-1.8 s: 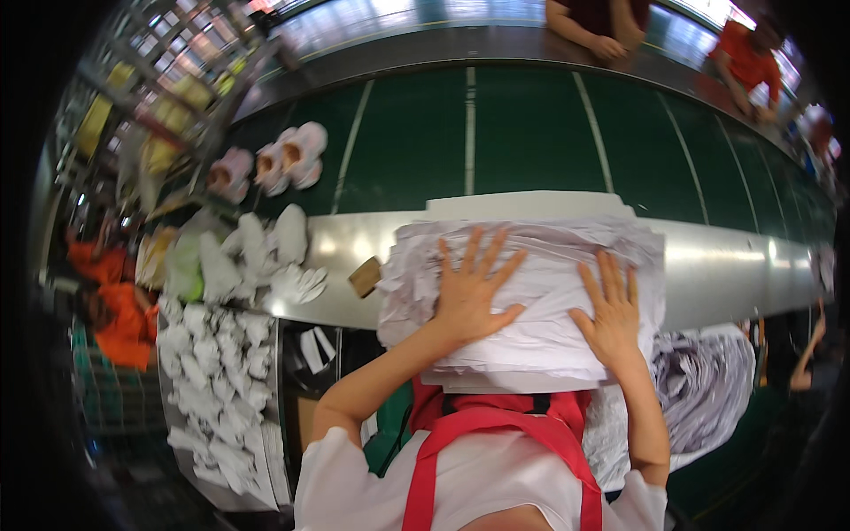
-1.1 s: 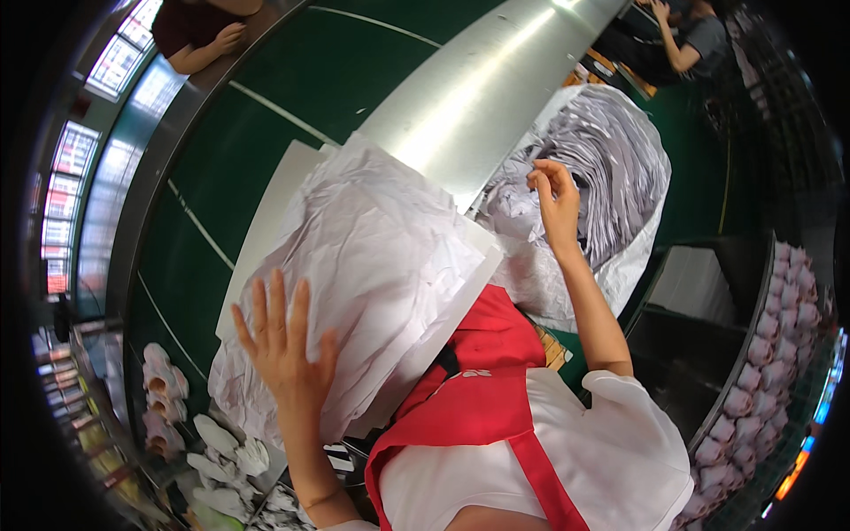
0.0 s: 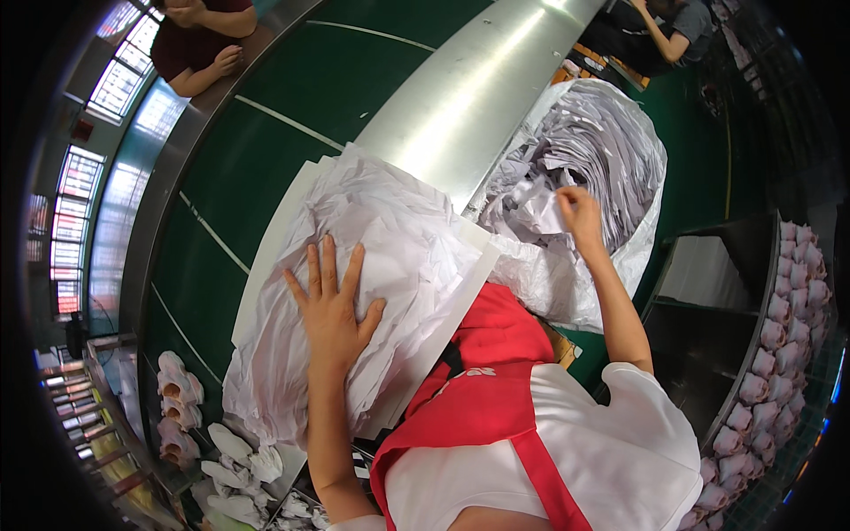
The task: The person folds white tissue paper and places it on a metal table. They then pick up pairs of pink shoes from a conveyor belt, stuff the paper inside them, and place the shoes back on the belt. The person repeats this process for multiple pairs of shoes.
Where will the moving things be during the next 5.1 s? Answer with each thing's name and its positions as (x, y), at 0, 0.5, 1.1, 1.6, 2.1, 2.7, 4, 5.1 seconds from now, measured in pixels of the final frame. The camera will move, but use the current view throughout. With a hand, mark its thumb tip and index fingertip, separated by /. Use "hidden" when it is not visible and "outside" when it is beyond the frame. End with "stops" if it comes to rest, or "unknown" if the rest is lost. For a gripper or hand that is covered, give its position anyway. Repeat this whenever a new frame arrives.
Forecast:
crumpled tissue sheet: (534, 212) (314, 210) (297, 351) (314, 325) (307, 352) (337, 323) (333, 320) (351, 291)
left hand: (381, 299)/(361, 249) (370, 334)/(266, 279) (237, 370)/(234, 370) (242, 360)/(237, 360) (317, 326)/(268, 302) (317, 323)/(267, 311) (314, 298)/(282, 288) (288, 327)/(279, 307)
right hand: (563, 198)/(563, 192) (408, 272)/(380, 271) (362, 275)/(320, 255) (367, 234)/(356, 205) (340, 305)/(281, 275) (370, 256)/(326, 227) (365, 267)/(325, 229) (370, 274)/(331, 223)

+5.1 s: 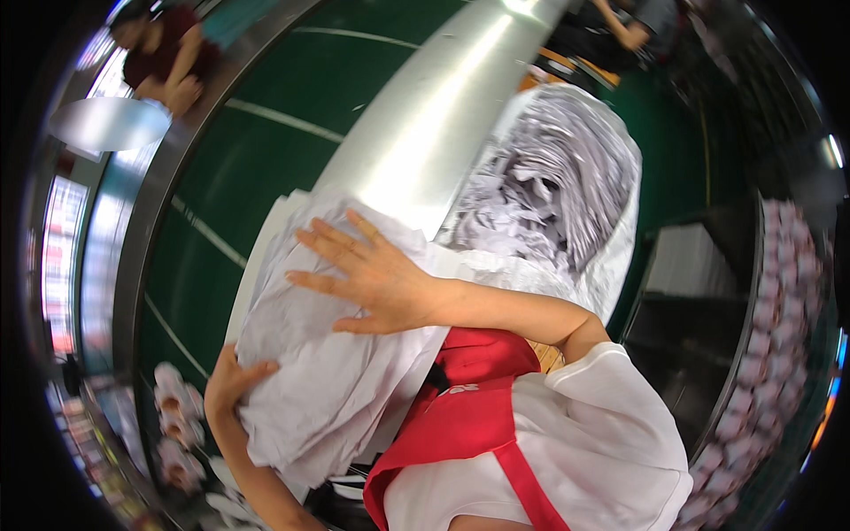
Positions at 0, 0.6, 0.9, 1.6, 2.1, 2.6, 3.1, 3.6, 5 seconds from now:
stack of crumpled tissue paper: (332, 339) (340, 318) (545, 237) (571, 207) (571, 175) (551, 172) (565, 169) (550, 174) (542, 177)
flat white paper sheets: (263, 246) (263, 246) (263, 246) (263, 246) (263, 246) (258, 139) (247, 135) (259, 325) (322, 346)
left hand: (276, 369)/(266, 350) (233, 405)/(215, 375) (468, 286)/(488, 245) (567, 186)/(568, 183) (554, 161)/(559, 138) (249, 213)/(254, 176) (260, 167)/(259, 158) (326, 362)/(317, 326) (328, 410)/(291, 405)
right hand: (347, 317)/(303, 272) (540, 231)/(535, 232) (572, 222)/(573, 215) (632, 216)/(617, 217) (552, 221)/(554, 211) (557, 212)/(559, 199) (566, 215)/(565, 208) (549, 209)/(552, 214) (323, 329)/(285, 315)

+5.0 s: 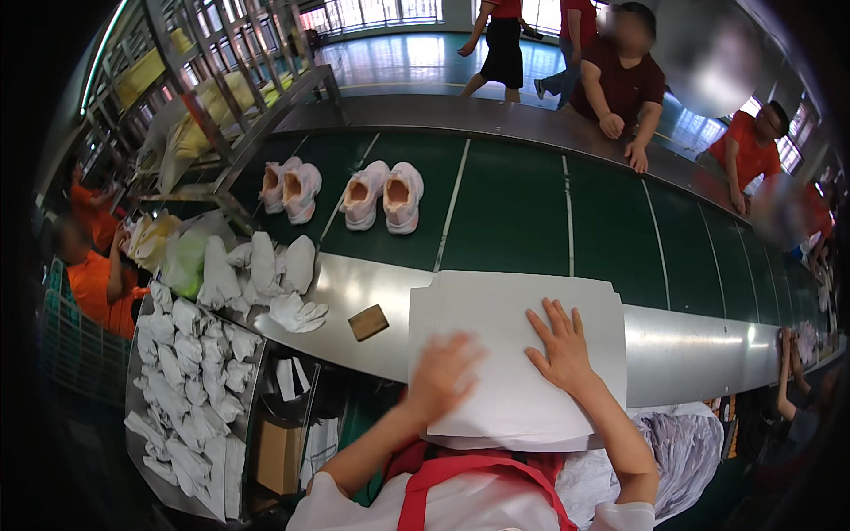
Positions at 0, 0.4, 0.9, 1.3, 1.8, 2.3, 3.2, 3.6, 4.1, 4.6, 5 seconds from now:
small brown block: (368, 323) (390, 302) (528, 361) (516, 359) (502, 359) stops
pink sneaker: (363, 195) (363, 195) (363, 195) (363, 195) (363, 195) (363, 195) (363, 195) (363, 195) (390, 189) (446, 200) (446, 205)
pink sneaker: (402, 198) (402, 198) (402, 198) (402, 198) (402, 198) (402, 198) (402, 198) (402, 198) (402, 198) (483, 223) (481, 229)
white paper wad: (263, 263) (263, 263) (263, 263) (263, 263) (263, 263) (258, 256) (470, 284) (477, 283) (519, 282) (548, 263) (488, 228)
left hand: (452, 375)/(449, 340) (403, 317)/(391, 290) (529, 385)/(534, 342) (516, 383)/(520, 336) (465, 340)/(462, 304) (271, 271)/(242, 260) (471, 268)/(469, 244) (463, 237)/(469, 243) (404, 205)/(384, 193) (474, 217)/(465, 211) (489, 211)/(490, 199)
right hand: (529, 350)/(530, 314) (536, 344)/(540, 315) (613, 358)/(621, 346) (610, 356)/(626, 338) (538, 342)/(530, 311) (519, 339)/(505, 317) (473, 317)/(497, 268) (471, 315)/(488, 274) (518, 314)/(538, 284) (546, 292)/(565, 269) (493, 241)/(509, 233)

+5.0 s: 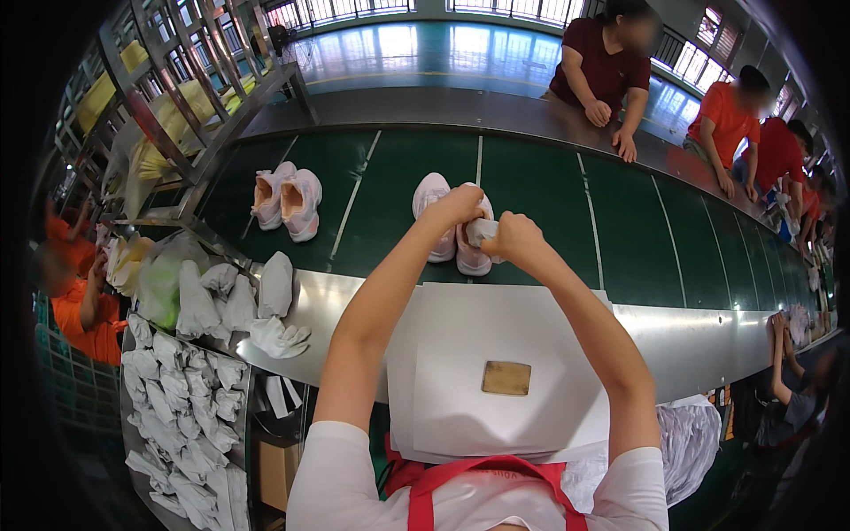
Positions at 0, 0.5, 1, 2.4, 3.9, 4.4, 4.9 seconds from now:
pink sneaker: (433, 210) (433, 210) (433, 210) (433, 210) (474, 215) (481, 225) (485, 226)
pink sneaker: (474, 235) (483, 236) (480, 235) (533, 241) stops
white paper wad: (275, 285) (275, 285) (275, 285) (275, 285) (492, 241) (487, 219) (491, 226)
left hand: (480, 212)/(481, 200) (488, 211)/(483, 202) (482, 213)/(484, 203) (337, 230)/(299, 220) (466, 210)/(466, 201) (489, 203)/(489, 195) (491, 205)/(494, 193)
right hand: (488, 248)/(504, 237) (486, 244)/(497, 221) (484, 238)/(489, 237) (518, 219)/(522, 194) (503, 274)/(514, 238) (489, 239)/(498, 225) (494, 232)/(497, 223)

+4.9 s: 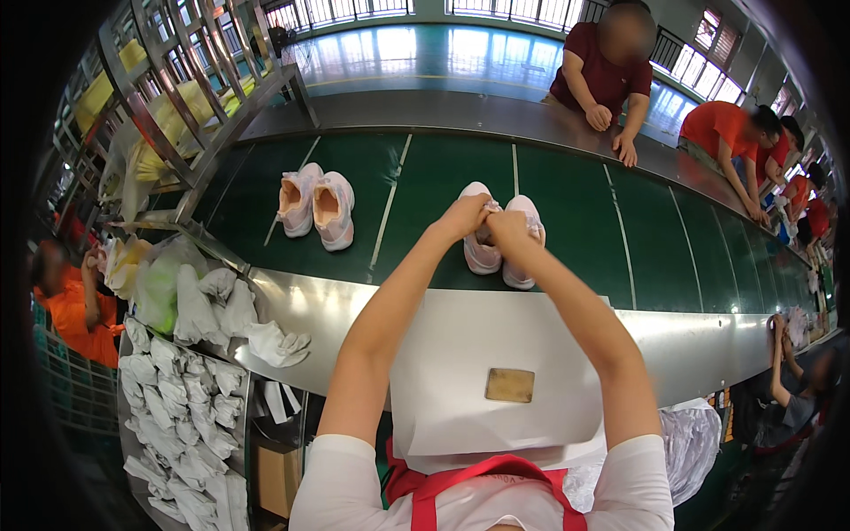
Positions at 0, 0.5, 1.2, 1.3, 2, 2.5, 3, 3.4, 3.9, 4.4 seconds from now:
pink sneaker: (297, 199) (297, 199) (297, 204) (296, 205) (361, 218) (381, 225) stops
pink sneaker: (333, 210) (333, 210) (335, 218) (333, 220) (412, 232) (425, 229) stops
white paper wad: (218, 283) (218, 283) (218, 283) (218, 283) (218, 283) (219, 293) (271, 252) (412, 271) (406, 290) (341, 334)
left hand: (485, 211)/(488, 200) (485, 216)/(484, 205) (358, 204)/(324, 185) (354, 210)/(325, 193) (380, 216)/(370, 211) (233, 279)/(219, 271) (302, 280)/(272, 256) (403, 270)/(382, 242) (395, 238)/(404, 243) (340, 298)/(324, 284)
right hand: (488, 238)/(491, 229) (490, 211)/(490, 203) (509, 348)/(497, 336) (507, 353)/(495, 342) (499, 358)/(488, 348) (522, 313)/(513, 300) (455, 309)/(445, 286) (431, 296)/(428, 264) (426, 305)/(431, 276) (427, 334)/(413, 296)

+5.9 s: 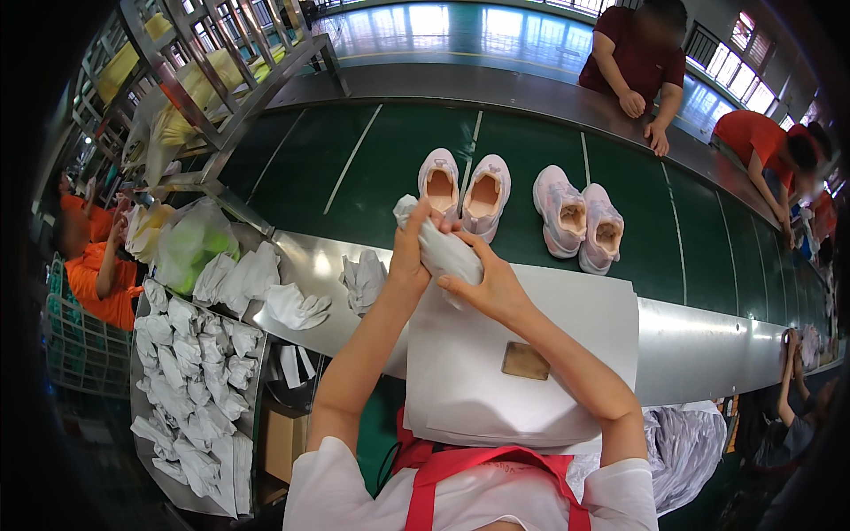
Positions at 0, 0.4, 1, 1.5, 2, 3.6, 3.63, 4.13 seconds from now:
pink sneaker: (438, 185) (438, 185) (438, 185) (438, 185) (452, 194) (480, 196) stops
pink sneaker: (485, 196) (483, 202) (509, 210) (528, 208) (536, 203) stops
white paper wad: (441, 248) (518, 215) (506, 197) hidden hidden hidden hidden hidden
white paper wad: (214, 279) (214, 279) (214, 279) (214, 279) (214, 279) (495, 274) (497, 272) (476, 241)
left hand: (428, 198)/(432, 217) (486, 175)/(486, 166) (509, 183)/(504, 186) (537, 210)/(541, 190) (471, 185)/(466, 163) (495, 293)/(481, 241) (496, 290)/(485, 245) (477, 212)/(479, 204)
right hand: (443, 281)/(458, 238) (528, 244)/(545, 222) (513, 222)/(521, 204) (544, 206)/(549, 176) (556, 195)/(557, 170) (500, 276)/(495, 224) (502, 283)/(491, 228) (478, 278)/(493, 225)

